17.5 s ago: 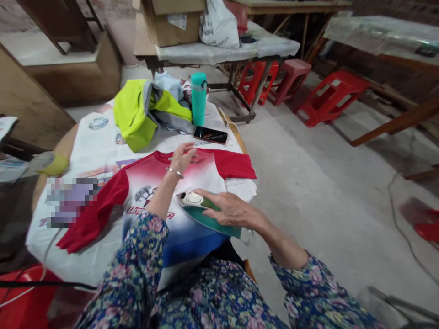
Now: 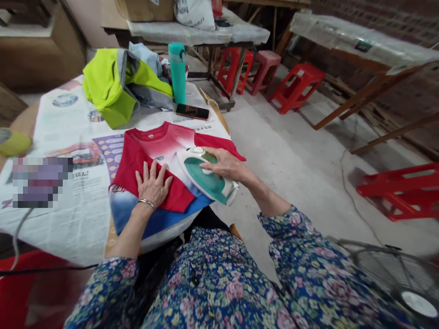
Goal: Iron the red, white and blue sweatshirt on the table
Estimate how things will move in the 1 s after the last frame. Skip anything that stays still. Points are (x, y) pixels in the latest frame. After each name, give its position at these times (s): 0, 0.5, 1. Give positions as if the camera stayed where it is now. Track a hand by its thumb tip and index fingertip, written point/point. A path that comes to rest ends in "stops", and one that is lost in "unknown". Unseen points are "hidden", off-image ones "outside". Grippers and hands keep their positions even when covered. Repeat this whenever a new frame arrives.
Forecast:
green and white iron: (206, 174) (206, 151) (186, 151)
right hand: (198, 165)/(193, 151) (195, 143)/(191, 129) (176, 144)/(173, 137)

